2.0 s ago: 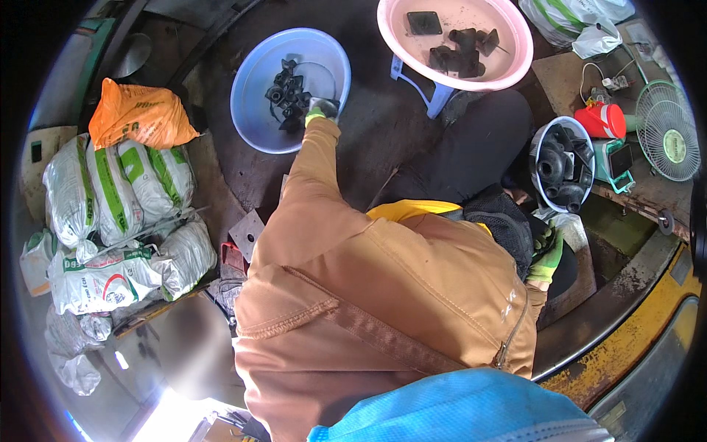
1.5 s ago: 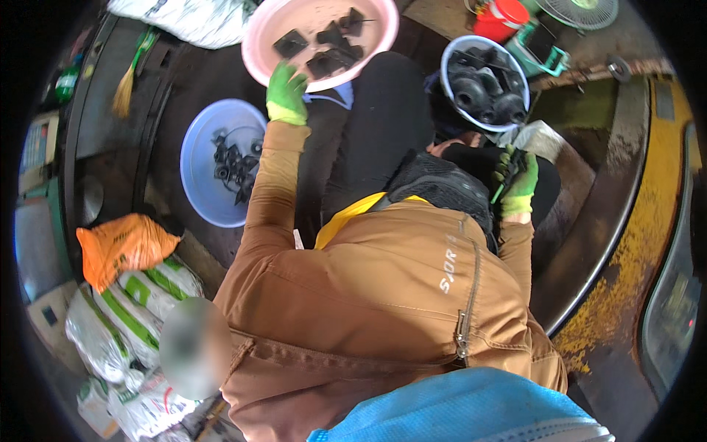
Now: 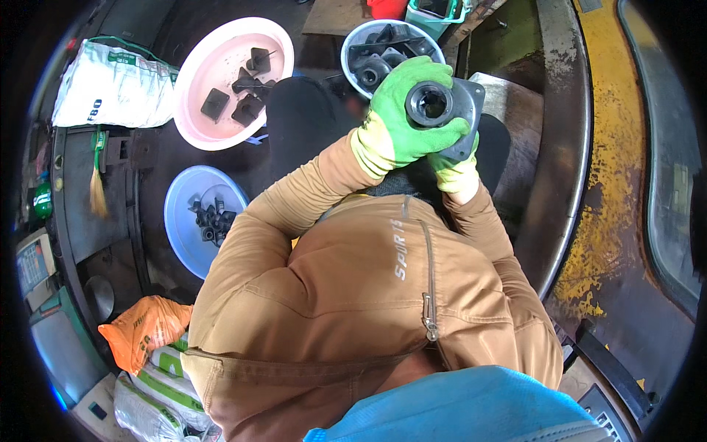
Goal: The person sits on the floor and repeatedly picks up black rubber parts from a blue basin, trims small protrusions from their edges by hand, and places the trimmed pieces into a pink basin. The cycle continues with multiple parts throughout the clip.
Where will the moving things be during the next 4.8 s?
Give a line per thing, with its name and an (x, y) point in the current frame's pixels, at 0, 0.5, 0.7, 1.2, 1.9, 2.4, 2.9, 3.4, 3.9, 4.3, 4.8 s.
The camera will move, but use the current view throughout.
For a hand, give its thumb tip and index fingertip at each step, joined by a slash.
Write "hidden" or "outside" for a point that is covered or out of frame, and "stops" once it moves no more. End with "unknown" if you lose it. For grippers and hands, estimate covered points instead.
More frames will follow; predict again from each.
black flanged horn-shaped part: (440, 110) (443, 138) (439, 152) (459, 107) (444, 143) (436, 154) (449, 120) (432, 164) (362, 46) (434, 95) (386, 101)
green-handled trimming knife: hidden hidden hidden hidden hidden hidden hidden hidden (445, 151) (468, 120) (449, 100)
left hand: (456, 131)/(447, 84) (443, 157)/(459, 119) (432, 178)/(461, 146) (471, 138)/(466, 76) (448, 171)/(468, 130) (418, 183)/(475, 152) (459, 142)/(463, 96) (432, 192)/(462, 160) (399, 53)/(419, 30) (430, 107)/(421, 48) (371, 54)/(406, 57)
right hand: (423, 110)/(428, 77) (416, 166)/(410, 120) (421, 172)/(409, 137) (427, 109)/(442, 69) (420, 172)/(419, 120) (409, 160)/(409, 113) (419, 117)/(431, 78) (430, 181)/(416, 146) (465, 96)/(438, 118) (465, 94)/(446, 74) (456, 103)/(444, 85)

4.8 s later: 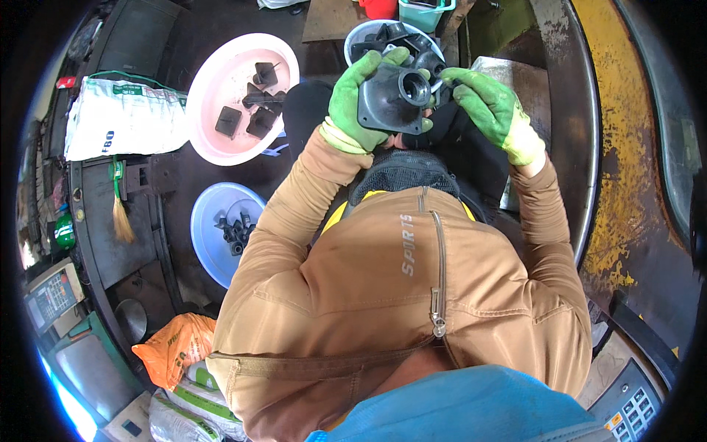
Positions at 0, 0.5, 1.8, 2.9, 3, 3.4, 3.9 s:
black flanged horn-shaped part: (393, 98) (392, 104) (387, 71) (383, 87) (381, 87) (376, 72) (380, 80)
green-handled trimming knife: (453, 88) hidden (463, 126) hidden hidden hidden (446, 172)
left hand: (371, 55)/(405, 53) (377, 76)/(411, 55) (411, 113)/(345, 27) (364, 75)/(395, 39) (369, 82)/(390, 37) (370, 96)/(368, 17) (401, 118)/(356, 19)
right hand: (461, 90)/(446, 74) (449, 116)/(435, 89) (442, 65)/(415, 68) (435, 100)/(424, 76) (433, 103)/(423, 79) (422, 103)/(409, 88) (426, 104)/(401, 117)

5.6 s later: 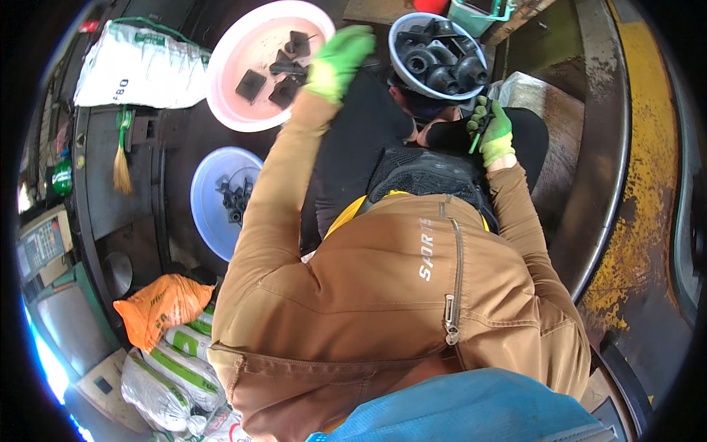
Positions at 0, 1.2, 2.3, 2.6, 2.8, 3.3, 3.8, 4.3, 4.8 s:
black flanged horn-shaped part: hidden (514, 113) (527, 115) (518, 130) (510, 145) (498, 152) (510, 133) (496, 137) (455, 92)
green-handled trimming knife: (482, 126) hidden hidden hidden hidden hidden hidden hidden (496, 132)
left hand: (364, 58)/(362, 40) (527, 137)/(529, 94) (535, 151)/(538, 96) (524, 159)/(537, 114) (514, 176)/(534, 136) (479, 171)/(528, 143) (514, 162)/(533, 122) (490, 168)/(524, 131) (417, 29)/(482, 55)
right hand: (494, 101)/(480, 99) (480, 109)/(488, 76) (501, 108)/(507, 75) (484, 138)/(496, 85) (479, 172)/(483, 109) (461, 160)/(470, 106) (480, 143)/(491, 86) (490, 122)/(465, 111) (489, 96)/(484, 76)

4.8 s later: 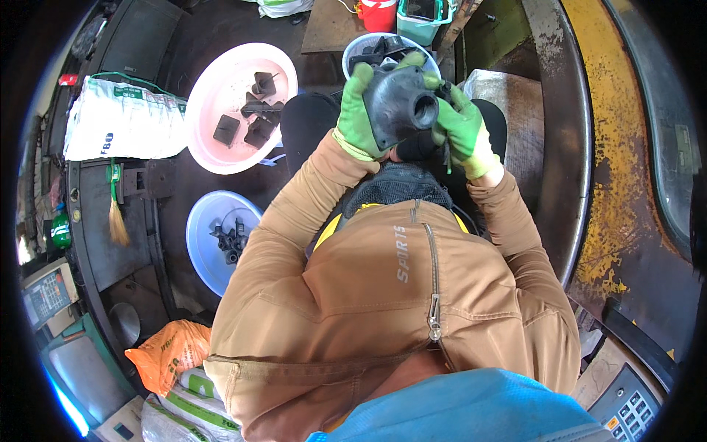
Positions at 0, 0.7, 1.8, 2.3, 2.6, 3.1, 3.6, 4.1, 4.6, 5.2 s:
black flanged horn-shaped part: (400, 105) (388, 114) (378, 89) (388, 111) (383, 106) (375, 98) (377, 92) (323, 84) (271, 229) hidden
green-handled trimming knife: (446, 133) hidden (467, 160) (445, 131) (432, 115) (435, 145) (437, 177) (469, 104) (457, 138) (455, 138)
left hand: (352, 55)/(419, 64) (377, 86)/(408, 74) (396, 118)/(348, 29) (369, 79)/(401, 62) (361, 78)/(395, 57) (360, 100)/(387, 46) (392, 119)/(356, 32) (298, 78)/(321, 34) (272, 234)/(268, 232) (323, 95)/(319, 80)
right hand: (432, 101)/(426, 83) (441, 125)/(427, 102) (439, 98)/(408, 101) (421, 108)/(411, 84) (434, 106)/(426, 84) (424, 121)/(416, 102) (419, 115)/(400, 129) (483, 56)/(465, 55) (453, 103)/(440, 108) (460, 107)/(449, 105)

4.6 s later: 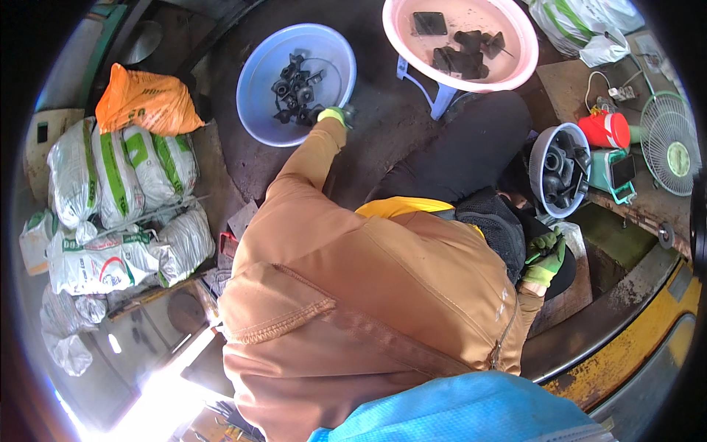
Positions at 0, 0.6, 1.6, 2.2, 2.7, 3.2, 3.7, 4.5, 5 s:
black flanged horn-shaped part: hidden hidden (595, 238) (585, 278) (552, 288) (591, 274) (569, 284) (600, 271) (581, 282)
green-handled trimming knife: (538, 253) (538, 253) (547, 265) hidden hidden hidden hidden hidden hidden
left hand: (344, 118)/(341, 112) (539, 130)/(547, 118) (588, 255)/(611, 227) (574, 292)/(602, 281) (536, 296)/(558, 306) (580, 293)/(606, 270) (555, 299)/(585, 294) (591, 292)/(613, 266) (568, 293)/(594, 289)
right hand: (563, 238)/(555, 229) (562, 245)/(561, 235) (585, 246)/(583, 225) (568, 256)/(590, 236) (555, 285)/(558, 252) (592, 278)/(603, 250) (535, 275)/(575, 242) (589, 248)/(608, 236) (545, 256)/(580, 240)

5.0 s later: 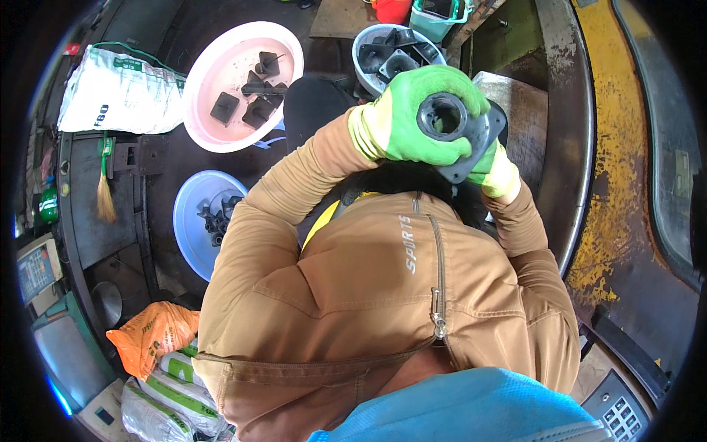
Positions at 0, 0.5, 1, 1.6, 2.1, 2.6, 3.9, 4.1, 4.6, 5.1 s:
black flanged horn-shaped part: (456, 127) (456, 115) (456, 152) (456, 96) (456, 145) (382, 48) (438, 30) (407, 42) (276, 88) (243, 78)
left hand: (460, 150)/(475, 114) (471, 137)/(474, 94) (461, 177)/(481, 142) (474, 125)/(471, 72) (463, 170)/(478, 136) (437, 78)/(437, 48) (447, 43)/(451, 21) (435, 60)/(430, 33) (265, 75)/(279, 68) (247, 65)/(251, 60)
right hand: (423, 149)/(421, 102) (430, 122)/(428, 86) (426, 178)/(418, 130) (431, 103)/(435, 68) (431, 165)/(424, 118) (495, 135)/(473, 132) unknown

